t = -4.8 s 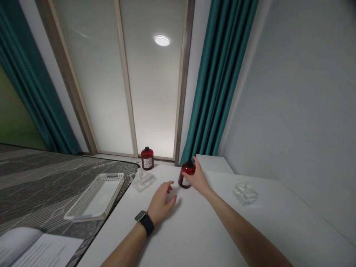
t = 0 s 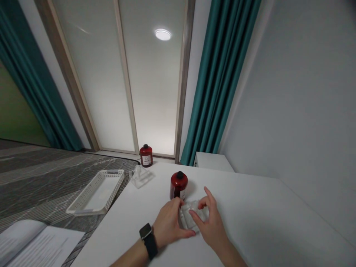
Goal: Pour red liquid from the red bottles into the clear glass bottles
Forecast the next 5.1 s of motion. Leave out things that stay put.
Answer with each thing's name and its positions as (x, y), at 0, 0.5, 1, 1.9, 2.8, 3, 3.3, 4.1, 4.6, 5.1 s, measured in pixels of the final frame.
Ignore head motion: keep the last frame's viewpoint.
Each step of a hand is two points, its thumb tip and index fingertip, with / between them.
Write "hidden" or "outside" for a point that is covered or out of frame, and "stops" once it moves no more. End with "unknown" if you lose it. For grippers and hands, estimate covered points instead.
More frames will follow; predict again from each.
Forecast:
clear pump top with white tube: (194, 209) (193, 208) (189, 209) (186, 208) (193, 209) (194, 210) stops
left hand: (193, 235)/(184, 209) (188, 220)/(192, 201) (192, 219)/(194, 205) (188, 217)/(183, 199) (190, 231)/(188, 205) (192, 234)/(189, 206) stops
right hand: (194, 208)/(204, 189) (195, 229)/(199, 192) unknown

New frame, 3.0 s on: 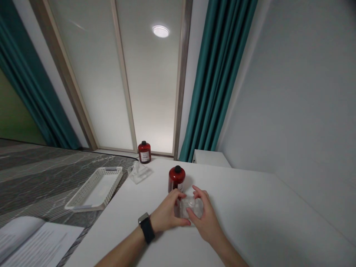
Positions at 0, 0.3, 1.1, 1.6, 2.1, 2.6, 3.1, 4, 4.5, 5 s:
clear pump top with white tube: (192, 202) (193, 203) (192, 204) (192, 203) (193, 203) (193, 203) (195, 201) (210, 194) stops
right hand: (191, 208)/(193, 187) (192, 210)/(194, 188) (192, 211)/(195, 188) (191, 213)/(193, 189) (193, 210)/(196, 187) (192, 211)/(195, 188) (194, 207)/(197, 188) (210, 194)/(212, 188) stops

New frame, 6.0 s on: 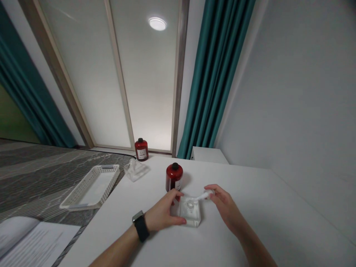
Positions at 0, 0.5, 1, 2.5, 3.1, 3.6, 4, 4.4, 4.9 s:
red bottle with white label: (174, 178) (174, 178) (174, 178) (174, 180) (172, 185) (173, 186) stops
square clear glass bottle: (189, 211) (190, 211) (190, 210) (190, 210) (192, 196) (193, 191) (190, 194) stops
clear pump top with white tube: (207, 194) (214, 187) (215, 186) (214, 188) (214, 188) (214, 188) (214, 188) hidden hidden
small black bottle cap: (175, 166) (175, 166) (175, 166) (175, 166) (173, 172) stops
left hand: (184, 224)/(185, 198) (183, 221)/(184, 197) (183, 221)/(184, 197) (175, 180)/(169, 163) (173, 188)/(172, 171) (174, 190)/(172, 173) (174, 190)/(172, 173) (175, 192)/(172, 174) (175, 193)/(172, 175)
right hand: (209, 191)/(205, 189) (212, 185)/(215, 186) (214, 186)/(216, 187) (192, 220)/(192, 187) (193, 203)/(198, 179) (197, 194)/(202, 178) (186, 182)/(181, 177) (171, 175)/(172, 174) (171, 175)/(172, 176)

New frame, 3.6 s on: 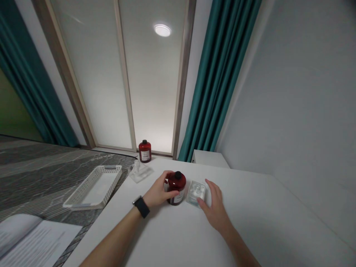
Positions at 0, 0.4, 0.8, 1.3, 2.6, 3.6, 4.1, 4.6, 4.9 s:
red bottle with white label: (176, 188) (176, 188) (176, 189) (177, 190) (170, 181) stops
right hand: (200, 197)/(205, 181) (190, 185)/(186, 180) (176, 177)/(176, 176) (176, 177)/(176, 178) (180, 180)/(176, 179) (180, 180)/(177, 175) (180, 183)/(177, 174) (181, 181)/(178, 175) (181, 180)/(178, 177)

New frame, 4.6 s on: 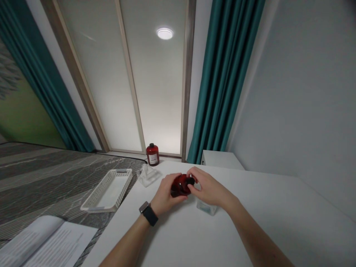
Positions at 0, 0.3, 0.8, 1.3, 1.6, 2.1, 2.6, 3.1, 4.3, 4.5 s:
red bottle with white label: (180, 186) (180, 186) (180, 188) (181, 190) (182, 190) (183, 190) stops
small black bottle cap: (191, 181) (191, 180) (194, 176) (224, 183) (231, 189) (236, 187) stops
right hand: (191, 185)/(187, 179) (191, 185)/(187, 181) (195, 180)/(191, 178) (223, 187)/(221, 184) (232, 192)/(232, 191) (237, 189)/(234, 180) (238, 187)/(234, 180) (206, 206)/(212, 184) (205, 207)/(210, 190) (208, 209)/(211, 191)

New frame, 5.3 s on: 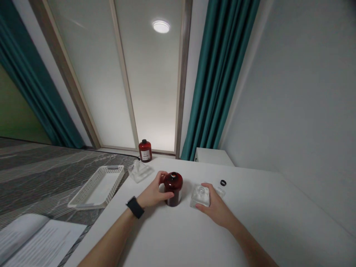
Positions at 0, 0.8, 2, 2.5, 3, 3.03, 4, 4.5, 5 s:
red bottle with white label: (173, 189) (177, 189) (181, 196) (181, 196) (176, 186) (175, 186) (178, 191) stops
left hand: (174, 194)/(172, 175) (172, 197)/(176, 175) (177, 206)/(179, 182) (182, 213)/(184, 183) (179, 202)/(178, 177) (178, 202)/(178, 176) (178, 205)/(180, 181) stops
right hand: (198, 204)/(201, 186) (199, 205)/(201, 186) (199, 204)/(201, 186) (198, 205)/(201, 185) (198, 207)/(200, 186) (198, 206)/(200, 186) (202, 203)/(204, 179) (201, 203)/(204, 176) (201, 203)/(204, 174)

